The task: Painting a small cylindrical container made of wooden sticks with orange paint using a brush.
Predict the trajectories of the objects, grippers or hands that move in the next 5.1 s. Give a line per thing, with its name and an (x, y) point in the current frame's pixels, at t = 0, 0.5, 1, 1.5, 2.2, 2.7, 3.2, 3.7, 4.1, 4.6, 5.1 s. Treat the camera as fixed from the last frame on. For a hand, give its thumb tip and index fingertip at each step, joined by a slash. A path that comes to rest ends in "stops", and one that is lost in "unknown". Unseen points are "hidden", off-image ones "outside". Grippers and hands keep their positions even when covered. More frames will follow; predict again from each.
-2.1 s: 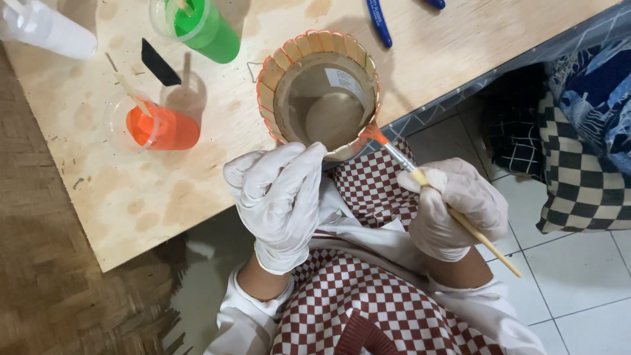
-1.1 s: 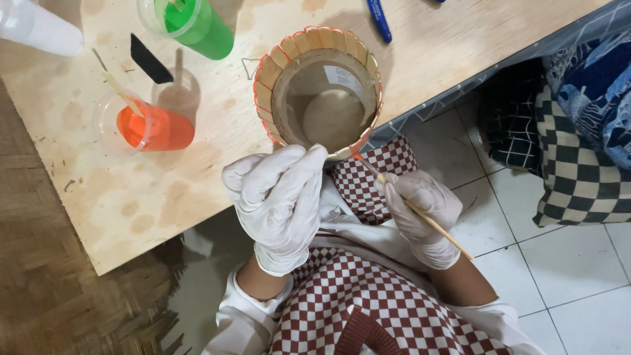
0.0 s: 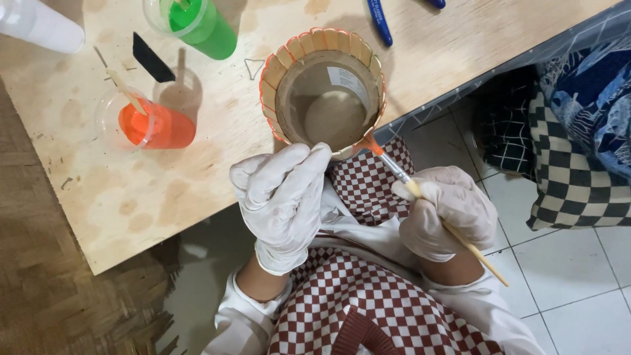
wooden stick container with orange paint: (322, 93) (322, 96) (326, 97) (332, 96) (334, 95) (337, 92) (337, 91) (340, 91) (338, 92) (333, 94) (332, 96)
paintbrush with orange bristles: (434, 209) (422, 212) (411, 216) (411, 214) (397, 220) (415, 225) (420, 225) (403, 217) (405, 218) (406, 218) (416, 216)
left hand: (318, 171)/(323, 159) (319, 175)/(322, 162) (319, 173)/(323, 162) (307, 181)/(328, 157) (310, 166)/(317, 148) (313, 156)/(321, 143) (312, 155)/(320, 141) (313, 159)/(319, 144) (313, 161)/(322, 143) (308, 156)/(312, 150) (310, 162)/(317, 147)
right hand: (402, 188)/(399, 184) (403, 191)/(395, 185) (395, 196)/(375, 197) (398, 194)/(390, 198) (379, 202)/(382, 191) (402, 208)/(402, 205) (407, 204)/(408, 200) (388, 189)/(381, 184) (388, 194)/(388, 189) (389, 195)/(391, 194) (411, 217)/(409, 222)

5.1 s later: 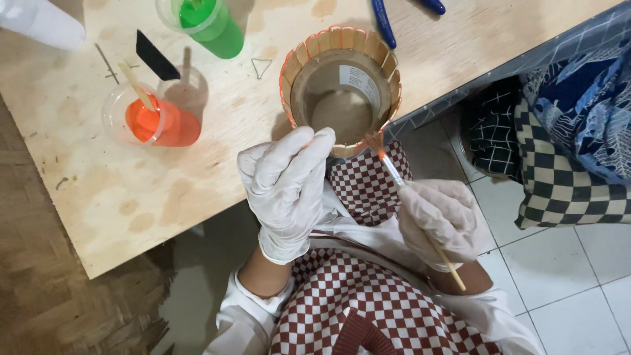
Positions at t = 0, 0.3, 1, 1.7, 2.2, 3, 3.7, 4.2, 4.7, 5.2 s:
paintbrush with orange bristles: (416, 211) (408, 211) (423, 200) (422, 207) (400, 214) (411, 219) (426, 222) (444, 215) (524, 203) (514, 113)
left hand: (318, 156)/(325, 141) (327, 162)/(330, 143) (321, 162)/(324, 146) (322, 164)/(324, 146) (321, 169)/(328, 152) (318, 156)/(333, 137) (319, 160)/(321, 142) (320, 163)/(322, 144) (316, 155)/(323, 139) (319, 158)/(332, 138)
right hand: (412, 212)/(410, 216) (392, 195)/(383, 183) (403, 181)/(402, 168) (406, 202)/(408, 187) (383, 204)/(377, 189) (409, 203)/(437, 210) (411, 215)/(405, 201) (435, 189)/(421, 170) (501, 192)/(476, 171) (435, 116)/(467, 122)

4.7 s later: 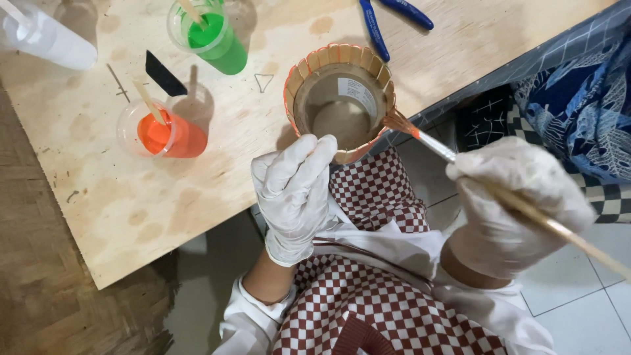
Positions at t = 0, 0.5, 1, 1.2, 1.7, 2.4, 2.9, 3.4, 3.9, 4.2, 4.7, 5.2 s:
paintbrush with orange bristles: (511, 197) (497, 117) (510, 93) (513, 108) (505, 146) (489, 211) (477, 215) (479, 221) (487, 218) (496, 206) (524, 193) (542, 180)
left hand: (318, 162)/(325, 147) (321, 164)/(332, 145) (315, 158)/(336, 152) (318, 158)/(336, 151) (319, 161)/(334, 152) (330, 156)/(331, 150) (329, 155)/(329, 149) (328, 156)/(333, 149) (324, 157)/(333, 149) (318, 159)/(334, 151) (324, 162)/(330, 157) (324, 163)/(337, 155)
right hand: (490, 188)/(466, 170) (427, 123)/(455, 126) (455, 92)/(461, 87) (428, 102)/(444, 101) (436, 119)/(430, 140) (434, 186)/(423, 179) (434, 184)/(414, 180) (433, 185)/(416, 183) (437, 194)/(424, 182) (524, 211)/(437, 177) (450, 156)/(436, 151) (475, 142)/(451, 147)

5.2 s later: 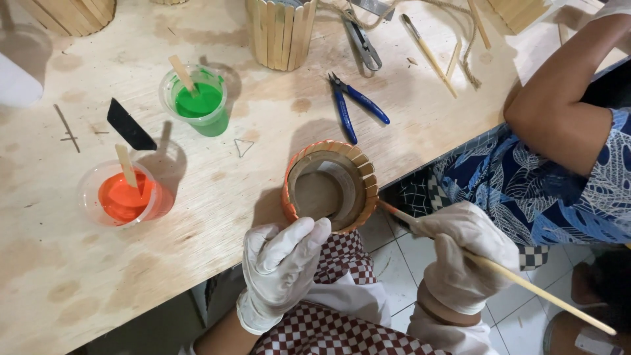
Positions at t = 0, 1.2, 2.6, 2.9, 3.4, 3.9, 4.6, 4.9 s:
paintbrush with orange bristles: (495, 266) (512, 196) (497, 169) (511, 171) (502, 196) (496, 229) (380, 287) (368, 290)
left hand: (307, 232)/(325, 229) (316, 232)/(309, 254) (315, 232)/(318, 239) (322, 232)/(306, 256) (323, 233)/(295, 273) (310, 233)/(309, 252) (298, 244)/(321, 229) (307, 251)/(320, 230)
right hand: (443, 229)/(426, 232) (446, 175)/(438, 193) (421, 161)/(419, 180) (429, 166)/(426, 185) (431, 189)/(431, 209) (431, 209)/(417, 225) (363, 263)/(351, 261) (375, 281)/(379, 270)

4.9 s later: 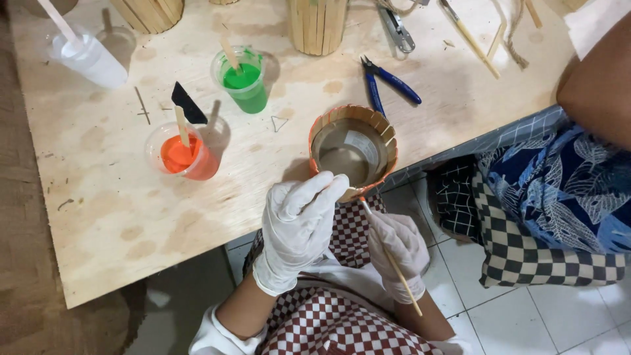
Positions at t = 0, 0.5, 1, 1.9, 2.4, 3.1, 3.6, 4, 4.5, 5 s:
wooden stick container with orange paint: (353, 154) (355, 155) (353, 151) (350, 146) (347, 147) (343, 152) (332, 159) stops
paintbrush with orange bristles: (390, 256) (395, 249) (407, 241) (435, 233) (417, 236) (438, 226) (456, 194) (450, 189) (466, 176) (466, 188)
left hand: (329, 201)/(342, 181) (332, 196)/(344, 181) (321, 174)/(341, 170) (326, 179)/(339, 174) (327, 180)/(331, 175) (327, 190)/(336, 189) (314, 196)/(320, 193) (304, 186)/(322, 189) stops
right hand: (400, 251)/(402, 235) (407, 249)/(390, 228) (388, 217)/(385, 209) (406, 207)/(407, 204) (408, 217)/(394, 208) (412, 213)/(405, 202) (416, 184)/(415, 171) (404, 180)/(404, 174) (421, 175)/(421, 161) (428, 185)/(422, 171)

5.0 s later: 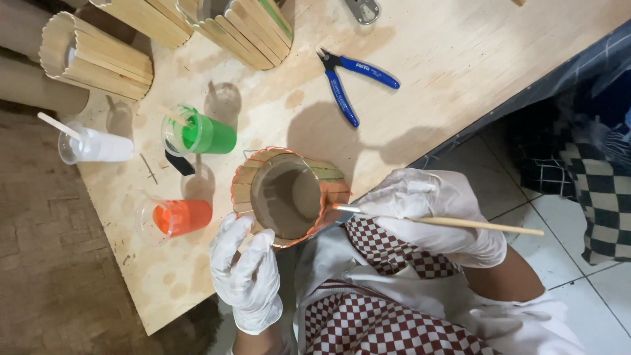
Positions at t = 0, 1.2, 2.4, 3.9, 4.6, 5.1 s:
wooden stick container with orange paint: (288, 196) (283, 195) (282, 201) (275, 209) (279, 208) (283, 206)
paintbrush with orange bristles: (434, 219) (404, 263) (397, 267) (410, 271) (433, 261) (402, 270)
left hand: (259, 236)/(266, 238) (283, 239)/(282, 232) (292, 245)/(284, 240) (287, 249)/(273, 244) (289, 248)/(279, 242) (293, 248)/(285, 244)
right hand: (380, 223)/(373, 205) (367, 235)/(359, 227) (378, 235)/(368, 227) (401, 274)/(408, 260) (399, 251)/(396, 262) (383, 252)/(382, 248)

